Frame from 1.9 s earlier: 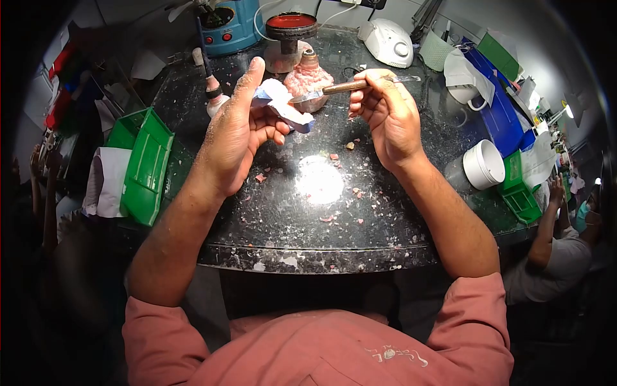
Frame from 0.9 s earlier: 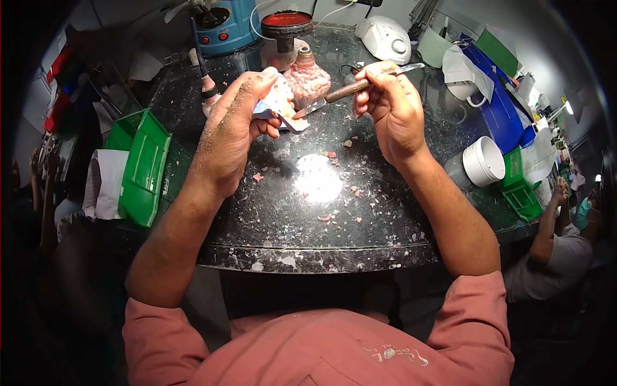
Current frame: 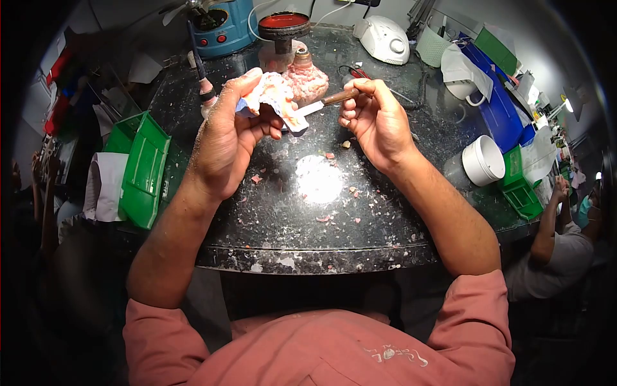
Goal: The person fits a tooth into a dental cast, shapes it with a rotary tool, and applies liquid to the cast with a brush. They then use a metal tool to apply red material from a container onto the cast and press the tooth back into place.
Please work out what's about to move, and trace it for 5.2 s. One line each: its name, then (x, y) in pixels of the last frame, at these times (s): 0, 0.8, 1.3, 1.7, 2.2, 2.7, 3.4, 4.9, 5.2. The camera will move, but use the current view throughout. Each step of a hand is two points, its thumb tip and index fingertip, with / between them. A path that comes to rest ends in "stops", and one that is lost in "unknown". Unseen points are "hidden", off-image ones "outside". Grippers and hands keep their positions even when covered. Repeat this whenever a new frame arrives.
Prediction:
dental cast with pink wax and teeth: (275, 98) (266, 105) (272, 112) (314, 120) (312, 116) (311, 110) (306, 111) (310, 115) (289, 116)
metal wax knife with wooden handle: (351, 93) (371, 75) (344, 5) (358, 54) (365, 79) (369, 81) (371, 82) (378, 83) (395, 111)
left hand: (247, 75)/(273, 85) (242, 81)/(283, 90) (253, 89)/(286, 102) (292, 101)/(320, 108) (306, 119)/(311, 103) (302, 118)/(308, 99) (307, 127)/(303, 98) (304, 116)/(312, 106) (263, 93)/(291, 104)
right hand: (365, 81)/(352, 88) (388, 66)/(376, 69) outside/(340, 4) (380, 48)/(361, 50) (389, 71)/(371, 72) (387, 70)/(369, 74) (384, 73)/(368, 78) (388, 79)/(377, 74) (384, 78)/(389, 89)

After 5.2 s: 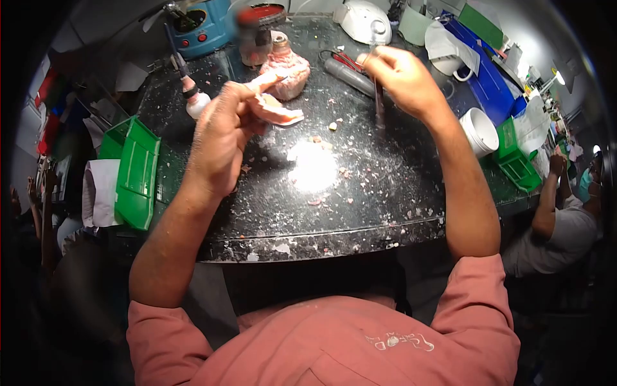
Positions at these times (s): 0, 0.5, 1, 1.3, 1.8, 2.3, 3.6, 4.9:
dental cast with pink wax and teeth: (270, 102) (256, 104) (267, 110) (278, 117) (292, 129) (290, 129) (290, 130) (285, 88)
metal wax knife with wooden handle: (378, 89) (373, 90) (368, 91) (364, 92) hidden hidden hidden hidden
small artificial tooth: (333, 126) (333, 126) (319, 126) (320, 88) (299, 109) (298, 106) (300, 109) hidden
left hand: (241, 83)/(271, 91) (229, 83)/(266, 88) (239, 88)/(272, 93) (249, 93)/(283, 96) (258, 102)/(292, 98) (260, 102)/(291, 96) (259, 105)/(288, 102) (277, 108)/(294, 84)
right hand: (363, 56)/(370, 67) (341, 127)/(334, 118) (328, 128)/(325, 119) (326, 100)/(323, 84) (317, 109)/(309, 95) (314, 114)/(309, 96) (314, 118)/(313, 105) (317, 101)/(302, 72)

